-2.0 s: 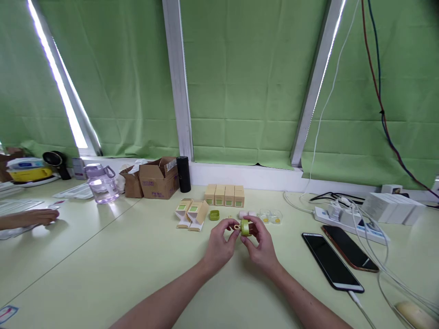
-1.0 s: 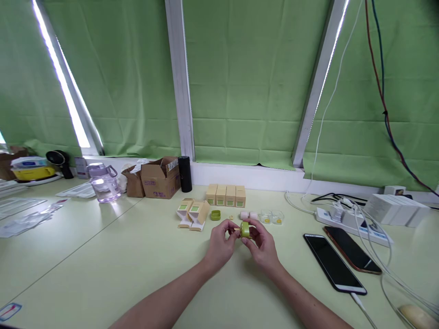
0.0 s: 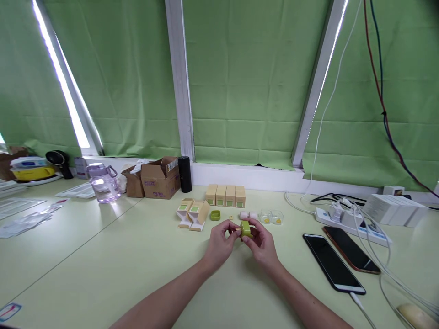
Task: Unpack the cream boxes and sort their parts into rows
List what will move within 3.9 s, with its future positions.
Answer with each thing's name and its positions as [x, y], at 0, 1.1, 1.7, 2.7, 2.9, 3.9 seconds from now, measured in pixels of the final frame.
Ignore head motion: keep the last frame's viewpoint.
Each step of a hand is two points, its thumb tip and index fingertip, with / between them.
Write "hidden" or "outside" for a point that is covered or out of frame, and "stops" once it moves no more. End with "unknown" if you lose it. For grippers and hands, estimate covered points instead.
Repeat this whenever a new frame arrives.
left hand: [239, 231]/[239, 233] [241, 234]/[241, 220] [241, 238]/[245, 225] [240, 237]/[246, 226] [240, 237]/[246, 225] [238, 234]/[244, 223]
right hand: [243, 236]/[244, 220] [248, 234]/[245, 222] [251, 232]/[242, 229] [252, 230]/[246, 233] stops

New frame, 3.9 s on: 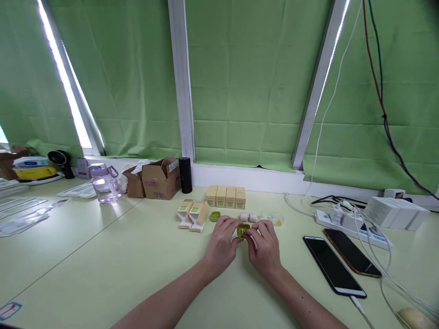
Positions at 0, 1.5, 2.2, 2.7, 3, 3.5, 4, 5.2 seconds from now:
green plastic case: [243, 231] [222, 209] [223, 210] [223, 210] [229, 212] [228, 214] stops
left hand: [239, 236]/[244, 224] [223, 215]/[217, 205] [224, 216]/[219, 205] [225, 217]/[220, 206] [230, 215]/[226, 209] [223, 215]/[229, 218] [226, 215]/[225, 222] [222, 218]/[225, 211]
right hand: [250, 233]/[245, 236] [238, 218]/[234, 221] [234, 218]/[231, 221] [239, 226]/[234, 222] [240, 256]/[235, 251] [241, 258]/[235, 256] stops

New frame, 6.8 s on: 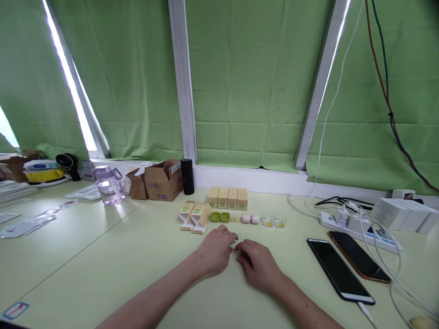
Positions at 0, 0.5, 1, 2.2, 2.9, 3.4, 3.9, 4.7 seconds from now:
cream carton with green label: [243, 200] [243, 200] [241, 201] [245, 235] stops
left hand: [229, 250]/[236, 246] [227, 251]/[233, 253] [227, 252]/[233, 253] [227, 250]/[233, 252] [231, 240]/[239, 230] [233, 241]/[238, 235] [231, 242]/[236, 243] [245, 250]/[237, 233]
right hand: [244, 258]/[236, 256] [254, 210]/[248, 207] [248, 205]/[244, 201] [252, 241]/[251, 221] [257, 249]/[253, 225] [256, 241]/[255, 228] [259, 236]/[256, 227] [260, 234]/[256, 225]

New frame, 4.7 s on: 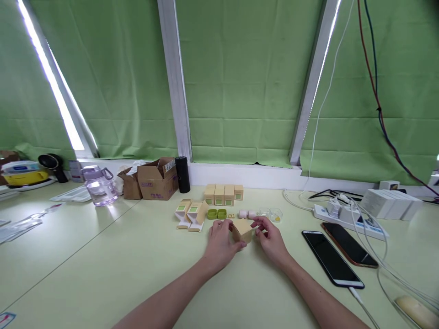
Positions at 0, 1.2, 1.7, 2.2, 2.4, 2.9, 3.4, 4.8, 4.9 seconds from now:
left hand: [243, 245]/[234, 229] [233, 235]/[241, 231] [234, 236]/[242, 232] [236, 238]/[241, 233] [238, 241]/[241, 233] [236, 242]/[238, 229] [238, 243]/[241, 229] stops
right hand: [257, 229]/[253, 221] [252, 241]/[253, 221] [251, 240]/[250, 217] [250, 242]/[249, 219] [250, 241]/[249, 221] [258, 231]/[256, 215] [267, 228]/[255, 217] [253, 236]/[248, 231] [252, 235]/[249, 233]

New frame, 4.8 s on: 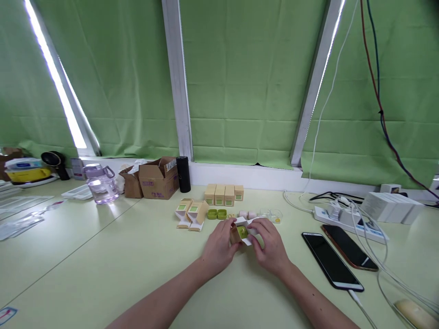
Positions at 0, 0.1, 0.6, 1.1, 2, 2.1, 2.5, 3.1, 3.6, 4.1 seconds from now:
cream carton with green label: [237, 233] [237, 234] [239, 234] [237, 227] [230, 217] [230, 217] [230, 216] [233, 220] [241, 223] [247, 220]
green case in clear wrapping: [242, 231] [243, 233] [246, 234] [252, 228] [260, 228] [258, 230] [256, 232] stops
left hand: [239, 243]/[238, 223] [240, 244]/[241, 224] [236, 242]/[243, 225] [233, 236]/[237, 218] [230, 218]/[223, 211] [228, 217]/[224, 212] [222, 217]/[226, 216] [228, 221]/[230, 217] [231, 221]/[233, 218] [240, 235]/[239, 217]
right hand: [253, 236]/[248, 231] [252, 235]/[248, 233] [251, 232]/[252, 238] [260, 221]/[259, 226] [262, 219]/[262, 225] [261, 220]/[261, 226] [258, 224]/[257, 230] [252, 229]/[250, 222] [246, 231]/[246, 228] [254, 224]/[250, 221]

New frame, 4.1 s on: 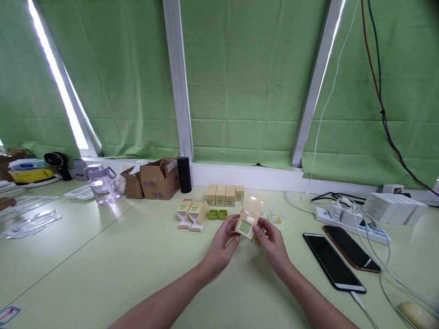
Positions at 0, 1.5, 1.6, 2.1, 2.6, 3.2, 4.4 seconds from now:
left hand: [241, 236]/[240, 217] [242, 235]/[238, 218] [242, 234]/[238, 218] [242, 241]/[238, 219] [242, 236]/[239, 218] [242, 248]/[242, 218] [240, 237]/[243, 222]

